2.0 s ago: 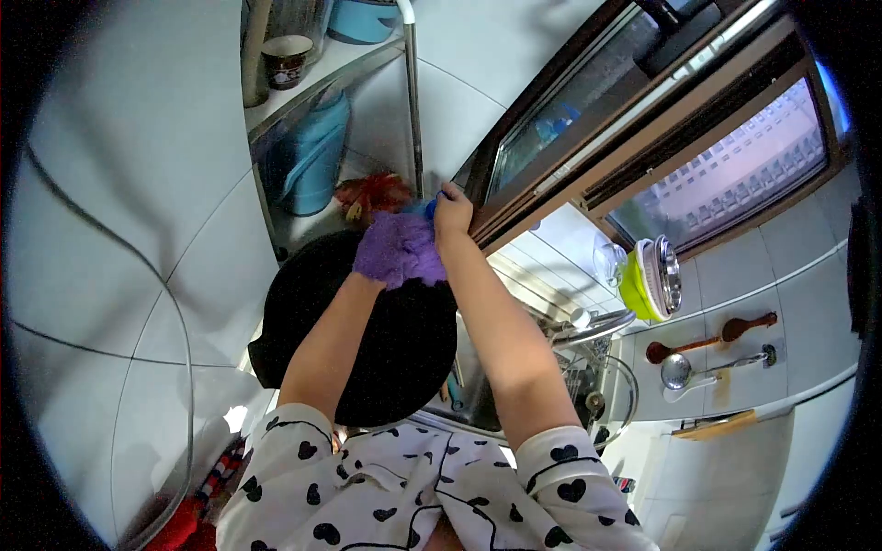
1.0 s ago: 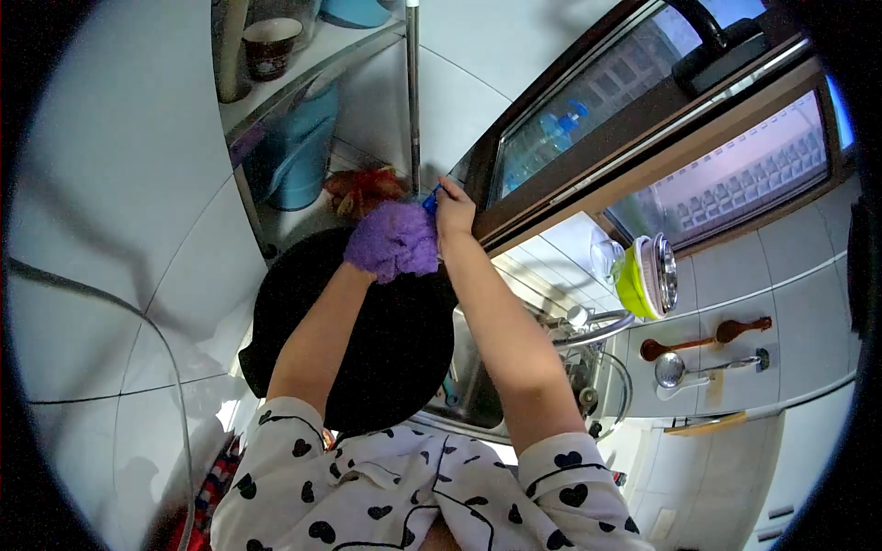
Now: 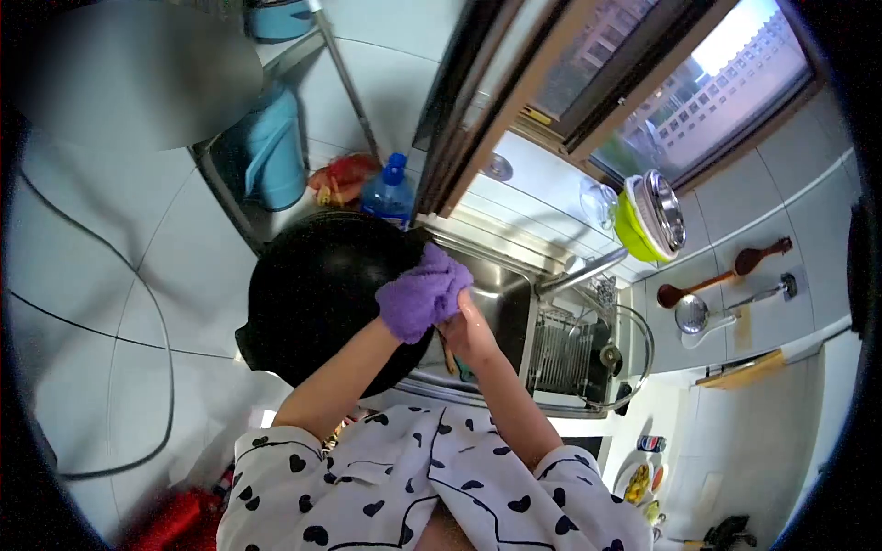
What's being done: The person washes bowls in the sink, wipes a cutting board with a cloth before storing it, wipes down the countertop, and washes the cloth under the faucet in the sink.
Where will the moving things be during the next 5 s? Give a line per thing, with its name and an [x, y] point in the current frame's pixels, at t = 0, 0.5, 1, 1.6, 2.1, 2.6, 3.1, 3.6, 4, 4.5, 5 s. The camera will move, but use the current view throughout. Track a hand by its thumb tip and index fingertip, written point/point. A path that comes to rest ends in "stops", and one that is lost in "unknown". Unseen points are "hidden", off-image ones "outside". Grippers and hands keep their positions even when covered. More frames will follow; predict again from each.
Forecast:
purple cloth: [423, 293] [515, 339] [540, 330] [523, 334] [516, 338] [527, 338] [524, 339] [514, 332] [507, 324] [524, 329] [519, 342]
left hand: [450, 290]/[453, 280] [492, 331]/[497, 331] [565, 354]/[552, 350] [516, 305]/[506, 313] [528, 310]/[519, 307] [568, 358]/[562, 355] [534, 347]/[524, 337] [546, 359]/[543, 350] [539, 341]/[531, 338] [528, 330]/[520, 316] [534, 329]/[519, 333]
right hand: [462, 289]/[444, 279] [558, 322]/[543, 316] [546, 316]/[533, 324] [543, 318]/[521, 320] [512, 327]/[504, 321] [544, 325]/[533, 327] [520, 329]/[514, 324] [523, 328]/[512, 329] [504, 333]/[497, 327] [544, 323]/[520, 330] [513, 329]/[505, 324]

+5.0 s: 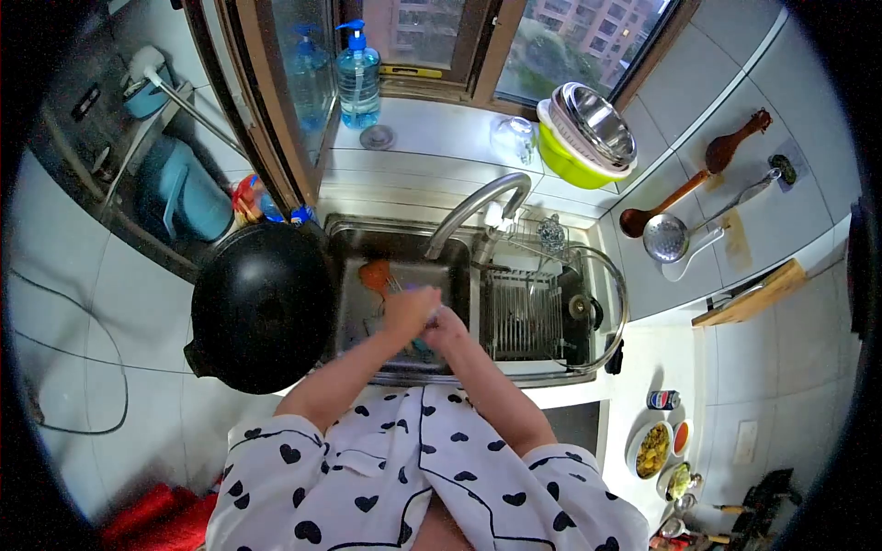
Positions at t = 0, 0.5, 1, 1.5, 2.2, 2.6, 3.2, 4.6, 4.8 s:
purple cloth: [430, 311] [428, 301] [429, 307] [428, 296] [400, 298] [419, 300] [427, 313] [399, 296] [398, 304]
left hand: [438, 295]/[424, 302] [423, 299]/[417, 296] [430, 298]/[422, 301] [435, 304]/[427, 304] [464, 325]/[455, 323] [438, 299]/[427, 302] [448, 323]/[439, 306] [455, 315]/[449, 306] [448, 309]/[439, 306]
right hand: [424, 298]/[415, 295] [440, 295]/[429, 291] [425, 296]/[418, 290] [431, 298]/[425, 292] [437, 298]/[419, 294] [419, 300]/[410, 298] [448, 291]/[422, 298] [447, 290]/[423, 297] [425, 294]/[412, 298]

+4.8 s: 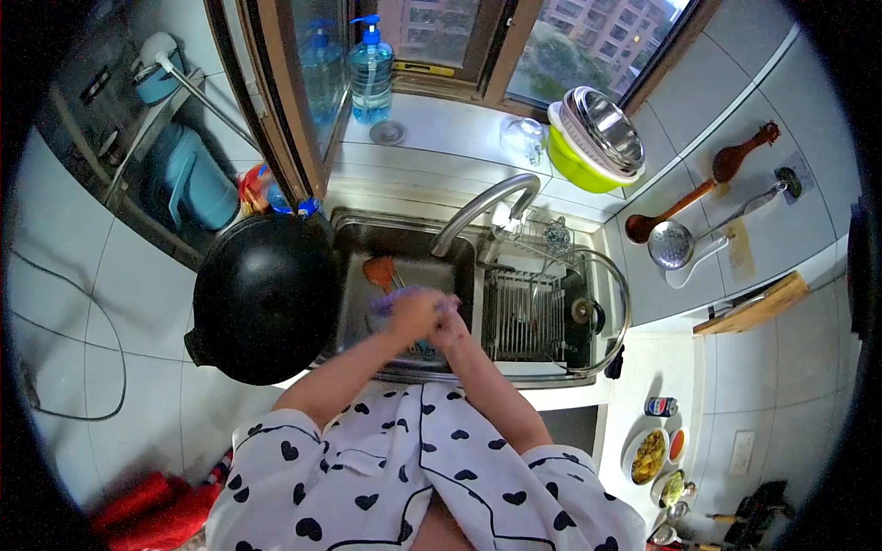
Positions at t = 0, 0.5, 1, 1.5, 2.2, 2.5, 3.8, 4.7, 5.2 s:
purple cloth: [402, 300] [431, 294] [432, 299] [429, 297] [426, 324] [427, 303] [430, 288] [434, 307] [423, 290]
left hand: [453, 307]/[444, 303] [421, 288]/[414, 280] [422, 289]/[423, 284] [412, 298]/[404, 275] [426, 290]/[424, 286] [426, 301]/[419, 286] [426, 283]/[421, 282] [439, 291]/[435, 284] [433, 294]/[427, 295]
right hand: [429, 291]/[417, 295] [439, 286]/[432, 279] [426, 292]/[419, 285] [434, 278]/[425, 275] [437, 277]/[427, 283] [441, 282]/[445, 276] [429, 288]/[420, 286] [446, 284]/[420, 290] [420, 291]/[410, 289]

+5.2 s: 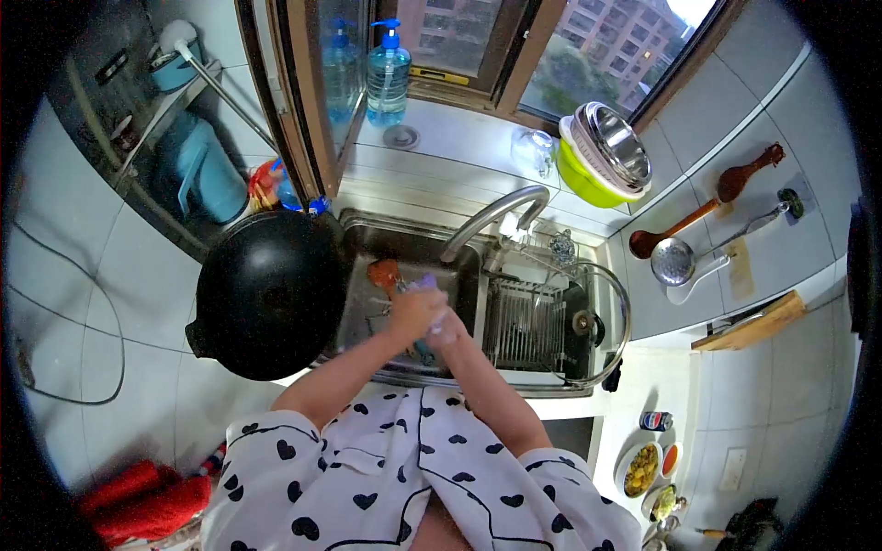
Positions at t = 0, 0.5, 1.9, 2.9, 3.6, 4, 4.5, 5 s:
purple cloth: [429, 295] [430, 296] [451, 302] [441, 296] [423, 303] [446, 305] [440, 302] [436, 299]
left hand: [439, 299]/[432, 300] [460, 327]/[454, 313] [455, 295]/[448, 298] [444, 300]/[434, 283] [425, 311]/[416, 306] [436, 294]/[434, 287] [428, 292]/[422, 296] [417, 291]/[410, 285]
right hand: [425, 295]/[415, 293] [446, 295]/[431, 287] [447, 291]/[440, 291] [456, 273]/[446, 284] [434, 304]/[424, 302] [449, 293]/[436, 292] [454, 298]/[444, 293] [461, 290]/[445, 295]

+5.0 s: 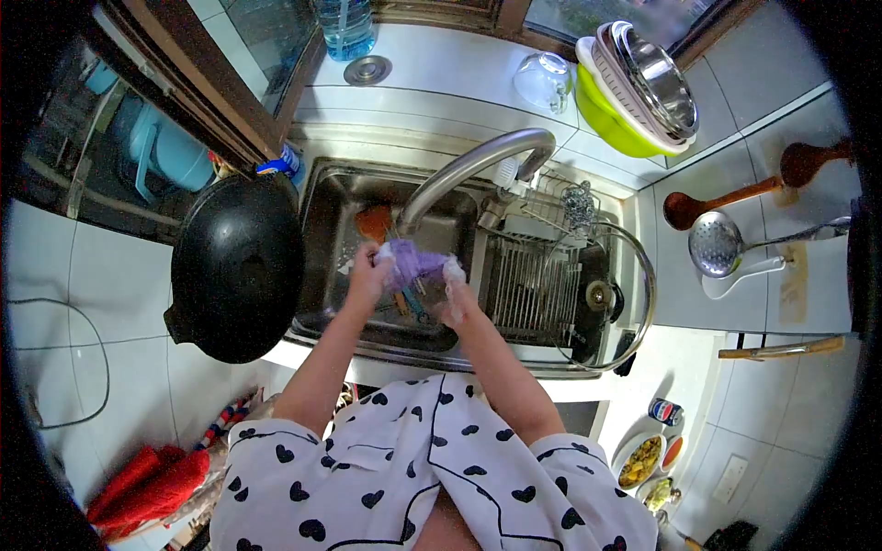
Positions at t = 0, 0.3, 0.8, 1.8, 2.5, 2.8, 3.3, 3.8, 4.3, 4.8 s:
purple cloth: [415, 267] [403, 275] [424, 272] [422, 271] [417, 275] [403, 289] [405, 273] [418, 273] [425, 284] [402, 270]
left hand: [391, 258]/[384, 249] [444, 307]/[445, 292] [409, 286]/[403, 265] [428, 287]/[417, 277] [432, 288]/[425, 284] [380, 253]/[402, 256] [462, 318]/[457, 302] [414, 280]/[411, 275] [426, 279]/[422, 274] [385, 251]/[394, 255]
right hand: [445, 257]/[426, 261] [421, 272]/[408, 269] [431, 273]/[425, 264] [425, 274]/[416, 267] [419, 265]/[406, 266] [407, 277]/[404, 270] [415, 279]/[400, 272] [409, 276]/[399, 273] [414, 261]/[402, 266] [410, 262]/[405, 269]

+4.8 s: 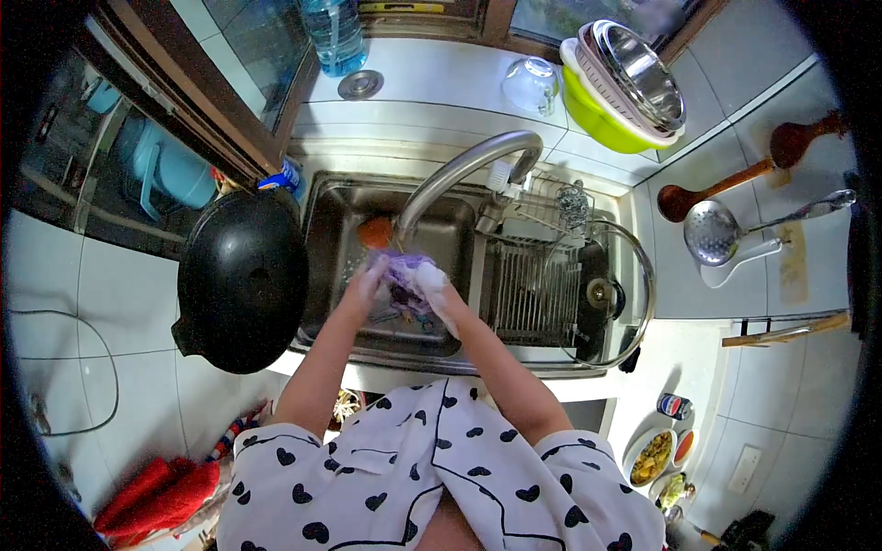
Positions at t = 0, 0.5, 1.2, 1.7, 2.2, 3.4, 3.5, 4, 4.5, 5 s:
purple cloth: [402, 277] [384, 281] [409, 281] [425, 286] [411, 274] [416, 276] [418, 274] [417, 276] [406, 284] [399, 278]
left hand: [385, 259]/[394, 263] [441, 307]/[433, 299] [436, 287]/[430, 278] [425, 281]/[412, 284] [435, 289]/[424, 286] [425, 292]/[409, 261] [420, 280]/[406, 260] [409, 259]/[412, 256] [424, 296]/[413, 265] [415, 259]/[414, 263]
right hand: [410, 268]/[405, 276] [424, 279]/[408, 279] [433, 264]/[414, 274] [420, 267]/[410, 277] [423, 268]/[409, 270] [421, 268]/[403, 258] [438, 265]/[408, 254] [418, 261]/[421, 260] [419, 254]/[399, 259] [405, 248]/[402, 262]

